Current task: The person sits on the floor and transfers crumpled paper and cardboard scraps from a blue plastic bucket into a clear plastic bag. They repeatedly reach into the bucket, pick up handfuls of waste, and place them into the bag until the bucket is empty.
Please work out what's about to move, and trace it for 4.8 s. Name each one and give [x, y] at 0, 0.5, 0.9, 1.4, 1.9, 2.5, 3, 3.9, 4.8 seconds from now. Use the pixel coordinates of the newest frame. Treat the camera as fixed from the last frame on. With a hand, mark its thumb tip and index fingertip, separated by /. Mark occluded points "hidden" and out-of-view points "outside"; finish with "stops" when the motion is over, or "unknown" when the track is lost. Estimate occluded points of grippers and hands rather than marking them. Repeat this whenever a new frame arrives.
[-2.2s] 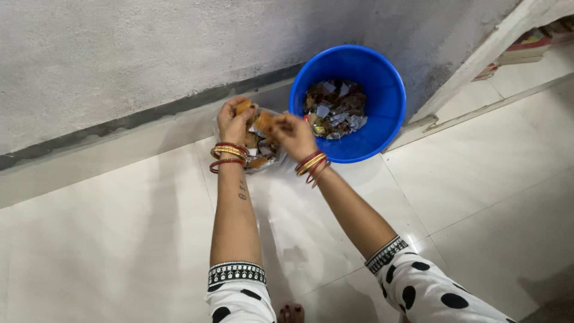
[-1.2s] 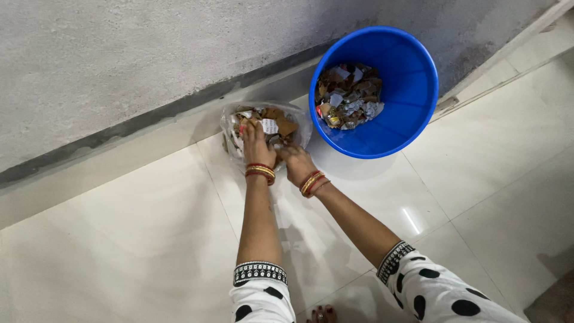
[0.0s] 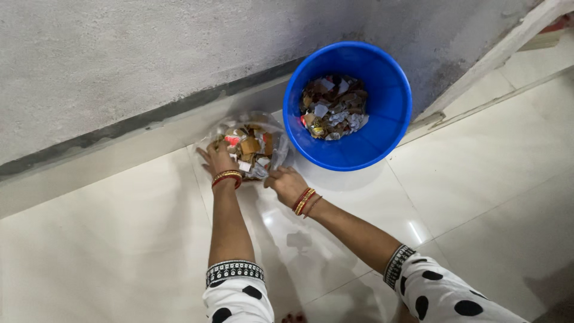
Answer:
handful of cardboard and printed paper: hidden hidden hidden hidden hidden hidden [382, 99] [356, 104] [253, 156]
left hand: [231, 164]/[229, 148] [217, 171]/[214, 153] [261, 110]/[268, 98] [359, 85]/[362, 83] [366, 118]/[364, 112] [360, 109]/[359, 107] [372, 108]/[372, 98] [342, 103]/[345, 108] [246, 157]/[246, 146]
right hand: [279, 187]/[268, 186] [271, 191]/[261, 190] [309, 155]/[300, 152] [408, 108]/[402, 101] [442, 112]/[439, 102] [440, 121]/[437, 111] [434, 109]/[431, 97] [374, 109]/[373, 86] [271, 163]/[261, 160]

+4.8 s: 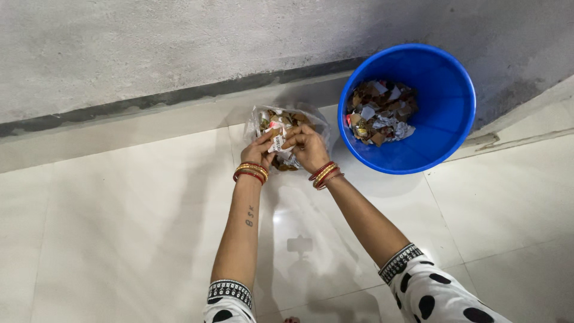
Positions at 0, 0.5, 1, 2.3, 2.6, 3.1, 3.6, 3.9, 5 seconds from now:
handful of brown cardboard scraps: hidden hidden hidden hidden hidden [389, 83] [306, 109] [279, 131] hidden
left hand: [269, 141]/[271, 131] [278, 136]/[268, 121] [292, 118]/[280, 101] [382, 96]/[363, 88] [388, 94]/[368, 86] [381, 87]/[378, 76] [300, 98]/[300, 87] [270, 123]/[269, 118] [298, 93]/[298, 79]
right hand: [294, 150]/[285, 145] [293, 172]/[287, 130] [304, 157]/[299, 124] [360, 123]/[360, 115] [368, 118]/[370, 112] [392, 88]/[390, 84] [320, 126]/[312, 112] [297, 143]/[287, 129] [321, 133]/[312, 120]

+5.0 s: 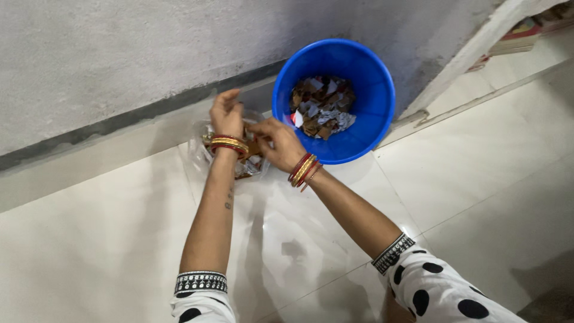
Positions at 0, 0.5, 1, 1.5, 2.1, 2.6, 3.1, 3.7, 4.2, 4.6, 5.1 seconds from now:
handful of crumpled paper scraps: hidden hidden hidden [319, 102] [248, 112] [225, 133] hidden hidden hidden hidden hidden
handful of crumpled paper scraps: hidden hidden hidden hidden hidden hidden hidden hidden hidden [346, 109] [315, 113]
left hand: [239, 104]/[236, 92] [321, 108]/[317, 91] [325, 112]/[318, 99] [323, 106]/[317, 89] [247, 117]/[246, 107] [226, 134]/[214, 125] [301, 108]/[303, 91] [347, 125]/[341, 113] [341, 122]/[338, 112] [342, 114]/[338, 101] [315, 117]/[314, 102]
right hand: [261, 140]/[251, 128] [327, 113]/[325, 107] [325, 118]/[331, 106] [332, 107]/[325, 101] [264, 120]/[255, 103] [276, 118]/[268, 102] [346, 106]/[342, 99] [335, 112]/[340, 107] [335, 114]/[341, 107] [350, 111]/[350, 109] [327, 120]/[321, 122]

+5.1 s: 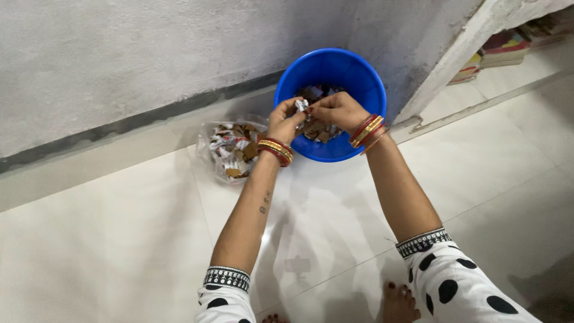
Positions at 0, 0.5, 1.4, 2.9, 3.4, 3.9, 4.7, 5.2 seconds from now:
handful of crumpled paper scraps: [303, 108] [239, 134] hidden hidden hidden hidden hidden hidden
handful of brown cardboard scraps: hidden hidden hidden hidden hidden [323, 113] [288, 115] [239, 159]
left hand: [304, 112]/[302, 99] [235, 135]/[225, 128] [342, 69]/[322, 35] [310, 135]/[309, 130] [312, 129]/[310, 127] [316, 115]/[316, 114] [277, 120]/[281, 108] [233, 164]/[234, 155]
right hand: [313, 110]/[309, 115] [252, 150]/[249, 135] [405, 132]/[401, 108] [332, 117]/[336, 111] [330, 110]/[332, 104] [331, 120]/[331, 118] [306, 121]/[294, 112] [264, 162]/[247, 153]

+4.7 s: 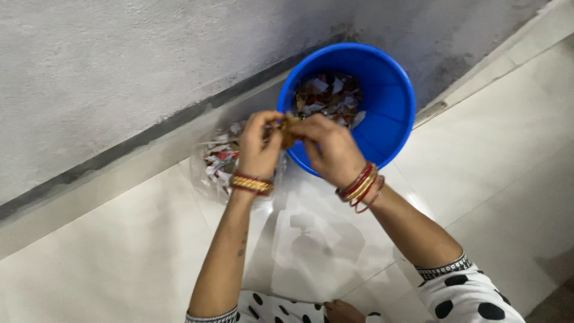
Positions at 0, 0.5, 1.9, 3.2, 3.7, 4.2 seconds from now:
handful of brown cardboard scraps: [286, 129] [236, 166] hidden hidden hidden hidden
handful of paper and cardboard scraps: hidden hidden hidden hidden [338, 100] [254, 143]
left hand: [274, 131]/[278, 117] [231, 170]/[231, 160] [321, 106]/[324, 98] [318, 69]/[320, 74] [328, 92]/[330, 95] [252, 143]/[250, 139]
right hand: [308, 140]/[292, 131] [264, 170]/[244, 161] [332, 108]/[329, 101] [331, 79]/[333, 73] [353, 104]/[335, 93] [275, 146]/[252, 137]

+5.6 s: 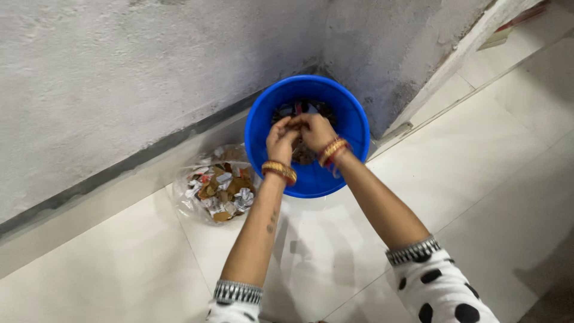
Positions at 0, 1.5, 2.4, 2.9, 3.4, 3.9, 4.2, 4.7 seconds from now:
blue plastic bucket: [307, 135] [307, 135] [307, 135] [307, 135] [309, 113] [315, 122] [323, 130] [318, 136]
handful of paper and cardboard scraps: hidden [297, 113] [217, 192] [229, 185] hidden hidden hidden hidden
left hand: [294, 129]/[289, 116] [291, 111]/[296, 107] [218, 198]/[212, 184] [235, 188]/[223, 175] [291, 142]/[260, 142] [289, 167]/[262, 143] [293, 176]/[267, 150] [286, 168]/[254, 150]
right hand: [302, 130]/[291, 123] [314, 116]/[295, 108] [231, 194]/[213, 190] [259, 170]/[241, 166] [309, 137]/[303, 128] [302, 158]/[295, 152] [307, 166]/[298, 160] [311, 154]/[304, 149]

